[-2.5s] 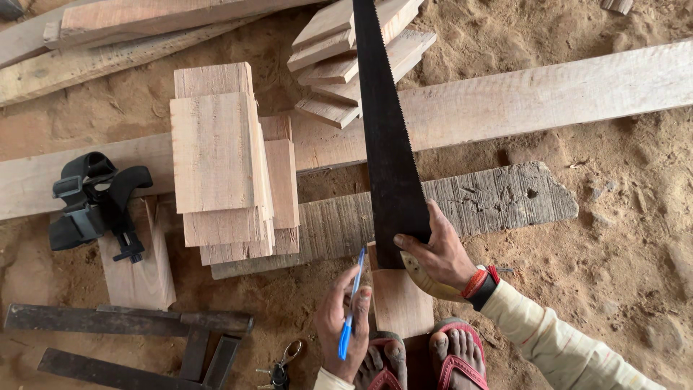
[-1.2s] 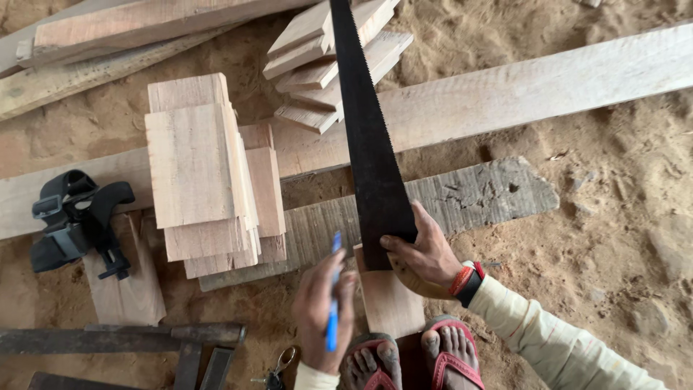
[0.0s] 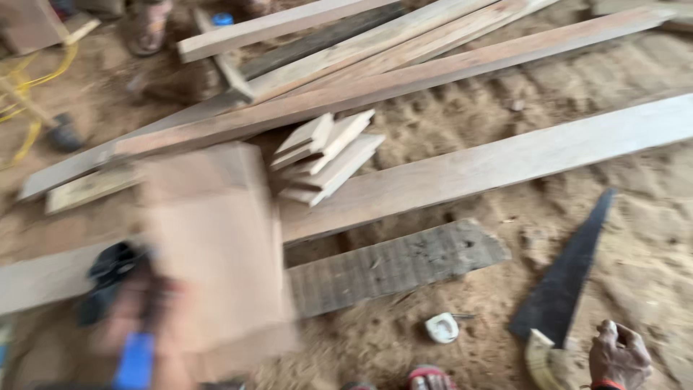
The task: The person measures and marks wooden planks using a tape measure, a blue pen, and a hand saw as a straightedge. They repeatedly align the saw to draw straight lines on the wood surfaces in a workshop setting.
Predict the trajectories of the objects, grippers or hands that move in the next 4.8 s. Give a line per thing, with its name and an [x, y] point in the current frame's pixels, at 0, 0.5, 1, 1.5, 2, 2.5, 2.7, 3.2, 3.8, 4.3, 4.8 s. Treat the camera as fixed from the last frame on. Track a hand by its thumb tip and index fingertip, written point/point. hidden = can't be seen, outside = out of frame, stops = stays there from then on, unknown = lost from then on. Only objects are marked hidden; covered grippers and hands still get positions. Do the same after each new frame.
blue pen: [139, 341] [169, 327] [204, 310] [340, 343] [325, 357] [365, 330] [334, 329] [357, 339] [350, 340] [355, 372] [356, 359]
short wooden plank with tenon ends: [217, 249] [207, 238] stops
short wooden plank with tenon ends: hidden outside [603, 328] [414, 276] [372, 317] [411, 296] [414, 301] [406, 311] [388, 302] [374, 319] [374, 318]
right hand: [611, 306]/[606, 314] outside [677, 322]/[671, 315] [461, 347]/[444, 326] [412, 368]/[403, 349] [442, 268]/[392, 282] [459, 270]/[397, 273] [436, 273]/[411, 277] [408, 289]/[399, 271] [399, 328]/[401, 282] [395, 327]/[390, 282]

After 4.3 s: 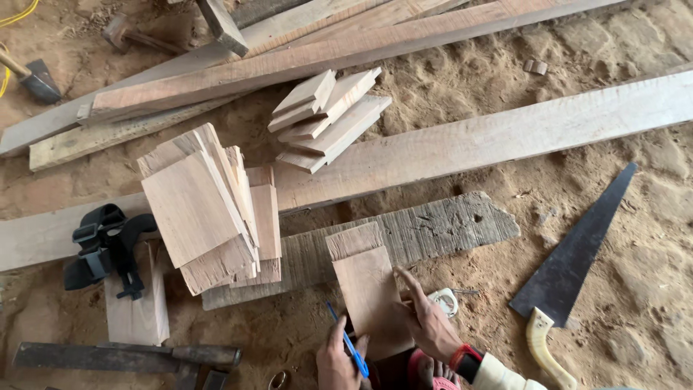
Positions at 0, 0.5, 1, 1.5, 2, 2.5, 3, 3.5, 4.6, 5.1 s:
blue pen: [349, 341] [350, 329] [351, 339] [330, 337] [349, 306] [308, 297] [279, 318] [272, 325] [338, 284] [342, 285]
white tape measure: [443, 302] [443, 302] [443, 302] [441, 304] [432, 283] [407, 271] [402, 273] stops
short wooden plank with tenon ends: [369, 292] [370, 291] [375, 305] [381, 308] stops
left hand: [364, 336]/[342, 315] [367, 326]/[345, 311] [368, 332]/[357, 333] [342, 322]/[334, 308] [364, 295]/[372, 293] [340, 290]/[338, 286] [301, 297]/[300, 297] [289, 305]/[298, 304] [365, 267]/[369, 263] [370, 271]/[371, 267]
right hand: [395, 303]/[400, 256] [392, 301]/[388, 257] [392, 316]/[392, 282] [421, 316]/[417, 278] [442, 291]/[418, 275] [397, 279]/[395, 269] [407, 261]/[408, 262] [403, 260]/[397, 264] stops

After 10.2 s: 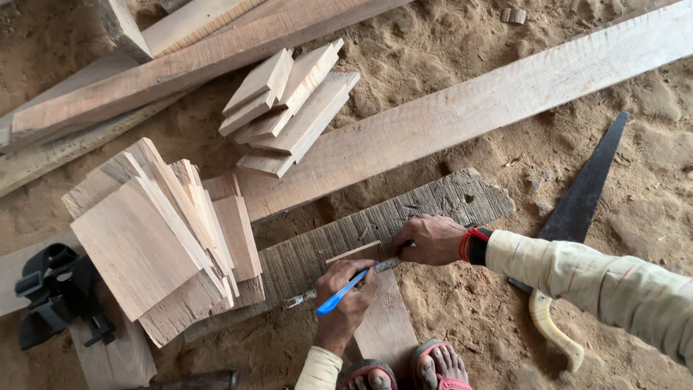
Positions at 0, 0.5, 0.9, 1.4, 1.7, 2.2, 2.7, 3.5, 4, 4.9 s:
blue pen: [344, 289] [342, 291] [335, 291] [332, 287] [338, 285] [340, 282] [340, 282] [309, 287] [284, 314] [291, 317]
white tape measure: [394, 261] [393, 261] [387, 251] [385, 251] [386, 252] [385, 251] [385, 251] [382, 252] [390, 261] [392, 262]
left hand: [371, 268]/[370, 261] [371, 268]/[368, 260] [363, 266]/[361, 260] [360, 263]/[359, 256] [366, 262]/[364, 254] [367, 258]/[366, 252] [368, 258]/[366, 251] [335, 259]/[336, 251] [307, 284]/[306, 272] [315, 289]/[316, 278]
right hand: [400, 253]/[392, 255] [393, 252]/[385, 256] [387, 245]/[383, 248] [385, 242]/[381, 246] [388, 242]/[384, 247] [388, 241]/[384, 245] [390, 241]/[386, 245] [388, 242]/[383, 244] [399, 251]/[392, 252] [400, 253]/[394, 256]

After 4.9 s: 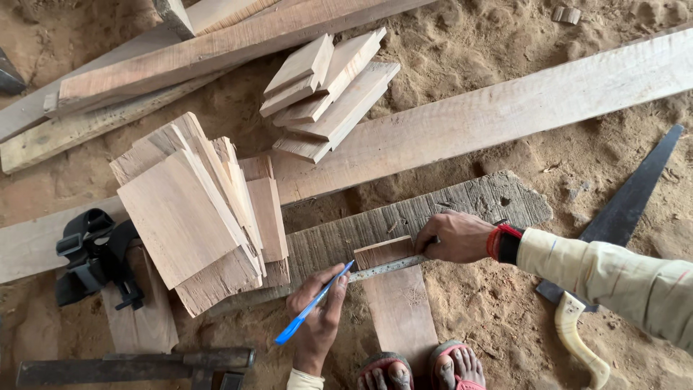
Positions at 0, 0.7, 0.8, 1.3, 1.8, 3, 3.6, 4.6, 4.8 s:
blue pen: [314, 303] [326, 301] [328, 300] [329, 302] [329, 298] [307, 277] [322, 287] stops
white tape measure: [417, 259] [416, 260] [416, 260] [416, 260] [417, 260] [416, 245] stops
left hand: [340, 279]/[341, 268] [355, 280]/[355, 271] [357, 280]/[356, 270] [357, 277]/[355, 268] [358, 276]/[357, 270] [337, 256]/[339, 247] [349, 264]/[350, 255] [355, 264]/[355, 259] [355, 263]/[355, 257]
right hand: [426, 251]/[419, 253] [425, 251]/[418, 253] [425, 251]/[418, 254] [424, 251]/[418, 255] [426, 252]/[419, 254] [422, 239]/[415, 238] stops

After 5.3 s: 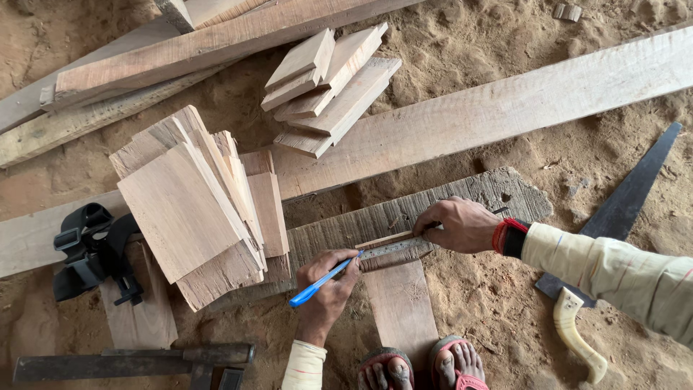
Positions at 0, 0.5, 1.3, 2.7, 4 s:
hand saw with cream handle: [613, 218] [613, 218] [613, 218] [603, 188] [422, 165]
blue pen: [324, 280] [319, 285] [419, 343] [409, 330] [367, 337]
white tape measure: [416, 242] [416, 242] [499, 338] stops
left hand: [356, 258]/[354, 252] [346, 261]/[346, 255] [439, 354]/[440, 335] [429, 348]/[424, 326] [380, 320]/[381, 292]
right hand: [423, 235]/[416, 235] [423, 235]/[416, 235] [472, 296]/[466, 297] [531, 257]/[536, 224] [428, 232]/[426, 181]

